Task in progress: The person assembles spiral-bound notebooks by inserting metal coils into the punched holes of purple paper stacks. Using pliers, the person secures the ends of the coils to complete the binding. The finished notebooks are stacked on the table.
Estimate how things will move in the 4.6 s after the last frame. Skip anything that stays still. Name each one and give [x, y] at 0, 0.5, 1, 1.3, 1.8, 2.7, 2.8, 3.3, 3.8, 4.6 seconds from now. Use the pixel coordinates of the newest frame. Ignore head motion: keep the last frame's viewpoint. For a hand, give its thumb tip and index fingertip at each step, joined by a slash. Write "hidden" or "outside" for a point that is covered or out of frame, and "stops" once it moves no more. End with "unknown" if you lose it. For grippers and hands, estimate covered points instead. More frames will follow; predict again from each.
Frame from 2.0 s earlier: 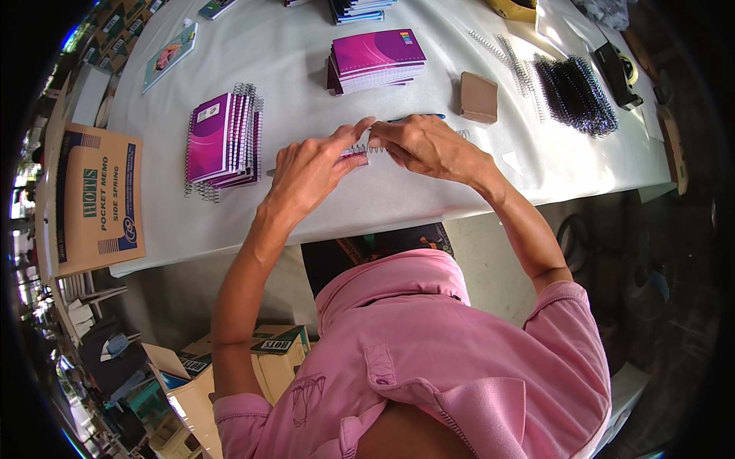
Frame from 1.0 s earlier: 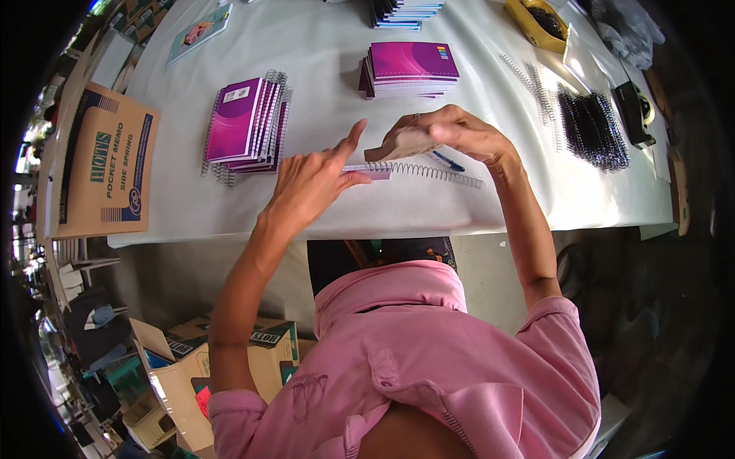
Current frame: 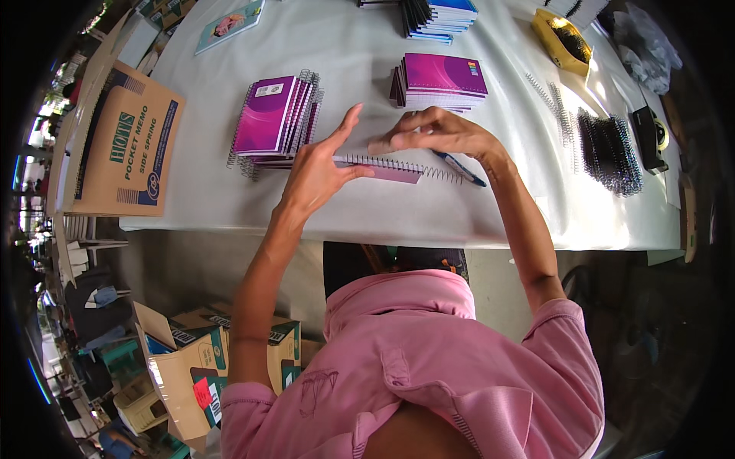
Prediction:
purple notebook: [374, 171] [375, 169] [373, 158] [372, 140] [383, 135] [265, 111] stops
purple notebook: [446, 73] [446, 73] [446, 73] [446, 73] [446, 73] [445, 73] [451, 71] [354, 76] [375, 158] [378, 168]
blue-handled pliers: [455, 164] [455, 164] [455, 164] [439, 160] [410, 197] [480, 160] stops
brown rectangular pad: [397, 142] [379, 137] [519, 120] stops
metal spiral coil: [401, 165] [382, 159] [380, 139] [388, 144] [396, 139] [290, 109] stops
left hand: [371, 175]/[358, 102] [362, 167]/[336, 111] [352, 155]/[351, 128] [380, 168]/[374, 124] [372, 166]/[380, 125] [315, 139]/[313, 94] [341, 138]/[337, 88] [334, 73]/[351, 38] [401, 164]/[410, 118] [400, 166]/[411, 129]
right hand: [405, 131]/[394, 135] [386, 131]/[378, 137] [485, 144]/[491, 121] [432, 176]/[428, 149] [405, 195]/[396, 181] [472, 67]/[482, 82] [480, 66]/[489, 73] [432, 102]/[438, 89] [406, 167]/[409, 151] [527, 101]/[530, 96]

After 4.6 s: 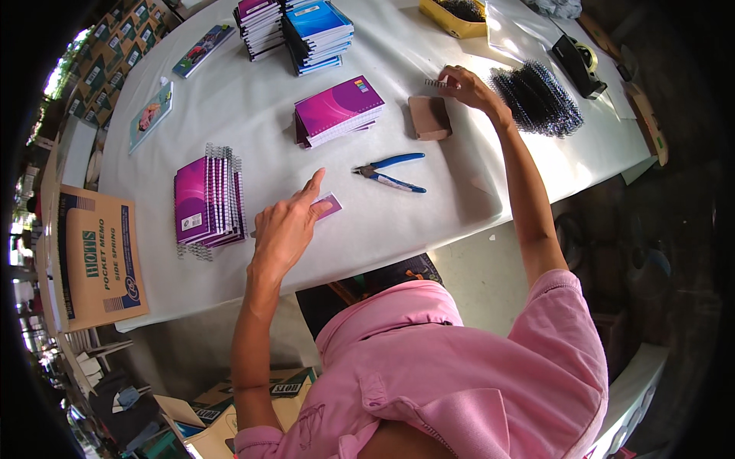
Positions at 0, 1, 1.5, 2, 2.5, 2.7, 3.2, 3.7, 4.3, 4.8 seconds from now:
purple notebook: [305, 216] [307, 224] [306, 227] [306, 229] [305, 230] [304, 229] [306, 235] [300, 229] stops
brown rectangular pad: [430, 117] [430, 117] [430, 117] [430, 117] [430, 117] [430, 117] [431, 116] [336, 195] [323, 191] [314, 200]
metal spiral coil: [450, 86] [492, 146] [372, 183] [371, 184] [375, 197] [380, 196] [380, 219] [370, 206] [362, 198] [350, 203]
left hand: [325, 206]/[322, 167] [326, 213]/[323, 179] [332, 214]/[326, 180] [333, 219]/[326, 185] [329, 221]/[325, 182] [333, 218]/[331, 177] [346, 242]/[347, 201] [329, 231]/[310, 171] [324, 232]/[301, 180] [319, 231]/[295, 177]
right hand: [437, 85]/[439, 79] [473, 132]/[476, 127] [348, 203]/[336, 193] [345, 202]/[336, 197] [354, 211]/[349, 202] [364, 206]/[354, 190] [437, 139]/[422, 110] [349, 187]/[340, 192] [340, 179]/[332, 187] [329, 198]/[326, 195]

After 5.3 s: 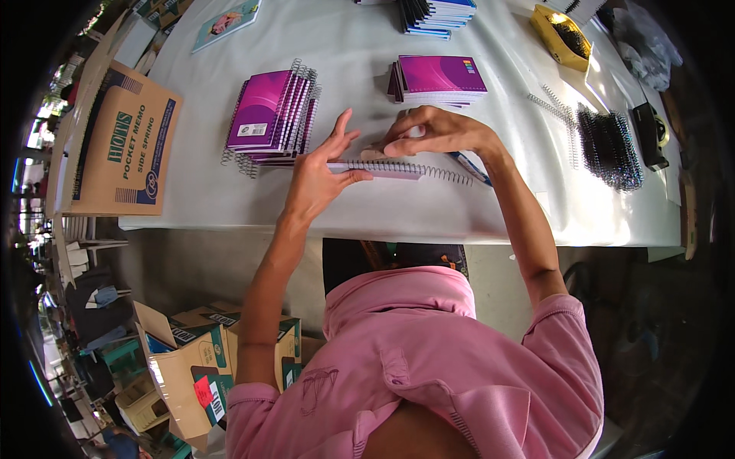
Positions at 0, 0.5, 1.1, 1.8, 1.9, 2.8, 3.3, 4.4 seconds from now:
purple notebook: [374, 171] [380, 173] [383, 164] [384, 137] [382, 137] [272, 94] [253, 112] [255, 106]
purple notebook: [442, 75] [442, 75] [442, 75] [442, 75] [442, 75] [442, 75] [442, 75] [356, 133]
blue-handled pliers: [466, 163] [466, 163] [466, 163] [400, 191] [397, 192] [475, 159] stops
brown rectangular pad: [388, 148] [372, 144] [529, 127] stops
metal spiral coil: [409, 169] [398, 165] [387, 155] [394, 135] [390, 134] [290, 84] [233, 135] hidden
left hand: [370, 181]/[348, 109] [363, 174]/[338, 116] [361, 169]/[365, 135] [377, 175]/[369, 125] [373, 176]/[367, 126] [239, 124]/[249, 70] [253, 104]/[242, 85] [325, 136]/[330, 88]
right hand: [396, 149]/[388, 146] [377, 140]/[377, 141] [518, 138]/[522, 117] [392, 200]/[400, 174] [391, 200]/[398, 175] [332, 105]/[337, 65] [348, 95]/[324, 76] [388, 141]/[388, 134]

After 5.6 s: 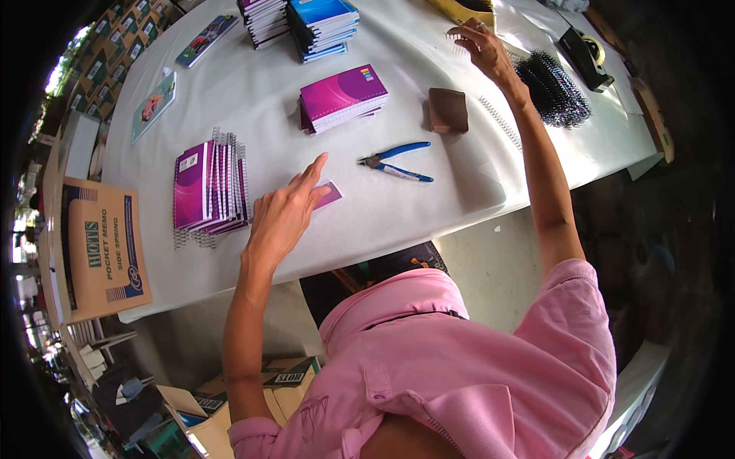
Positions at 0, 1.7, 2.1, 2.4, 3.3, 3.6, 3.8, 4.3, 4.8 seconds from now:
metal spiral coil: [477, 48] [469, 72] [367, 161] [365, 163] [364, 167] [366, 170] [372, 177] [374, 164] [371, 172]
left hand: [323, 192]/[322, 153] [323, 199]/[321, 162] [324, 198]/[326, 160] [311, 202]/[324, 158] [311, 205]/[327, 162] [318, 204]/[328, 164] [314, 202]/[327, 161] [320, 210]/[335, 172] [321, 213]/[331, 176]
right hand: [455, 36]/[449, 25] [457, 102]/[446, 87] [357, 172]/[341, 166] [357, 181]/[343, 172] [359, 176]/[339, 172] [361, 181]/[343, 178] [369, 189]/[349, 185] [372, 174]/[351, 172] [362, 196]/[346, 191]

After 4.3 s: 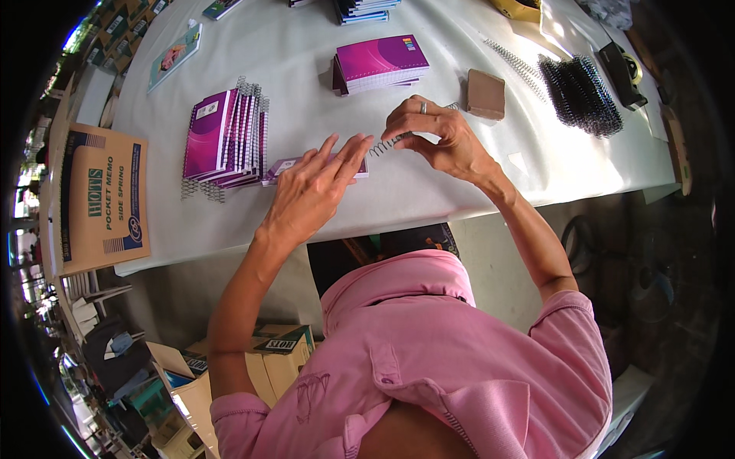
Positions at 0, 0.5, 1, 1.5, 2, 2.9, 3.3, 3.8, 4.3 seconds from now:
purple notebook: [318, 170] [323, 175] [326, 169] [322, 168] [322, 173] [312, 164] [315, 161] [330, 157] [334, 157]
brown rectangular pad: [486, 94] [486, 94] [486, 94] [486, 94] [483, 94] [356, 115] [345, 118] [333, 120] [314, 132]
metal spiral coil: [409, 133] [404, 141] [406, 139] [401, 131] [403, 162] [385, 147] [372, 151] [356, 142] [345, 148]
left hand: [344, 174]/[367, 136] [344, 177]/[361, 139] [341, 165]/[358, 119] [358, 163]/[362, 121] [368, 188]/[369, 143] [342, 168]/[327, 108] [328, 161]/[312, 97] [323, 156]/[285, 104] [324, 160]/[284, 105]
right hand: [405, 144]/[384, 137] [391, 164]/[376, 156] [393, 152]/[377, 142] [381, 150]/[375, 132] [480, 110]/[474, 81] [369, 119]/[360, 125] [350, 120]/[349, 121] [347, 106]/[340, 111] [327, 135]/[332, 132]

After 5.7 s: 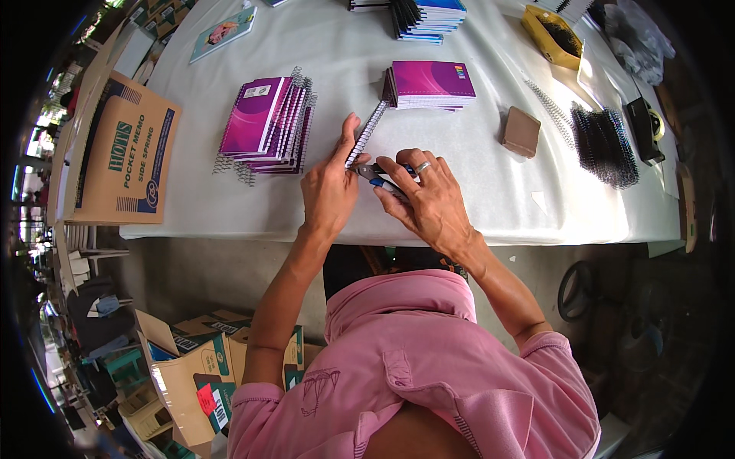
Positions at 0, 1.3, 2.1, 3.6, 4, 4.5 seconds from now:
purple notebook: [361, 138] [255, 113] stops
purple notebook: [433, 79] [439, 75] [378, 157] [373, 170] stops
blue-handled pliers: [385, 179] [470, 158] stops
metal spiral coil: [366, 134] [283, 110] stops
metal spiral coil: [551, 109] [551, 109] [551, 109] [511, 118] [487, 128] [470, 153]
left hand: [348, 169]/[354, 114] [381, 108]/[368, 45] [396, 158]/[383, 87] [395, 168]/[398, 136] stops
right hand: [380, 191]/[383, 166] [461, 64]/[477, 67] [398, 166]/[404, 161] [514, 104]/[508, 93] [496, 119]/[485, 109] [476, 135]/[473, 132]

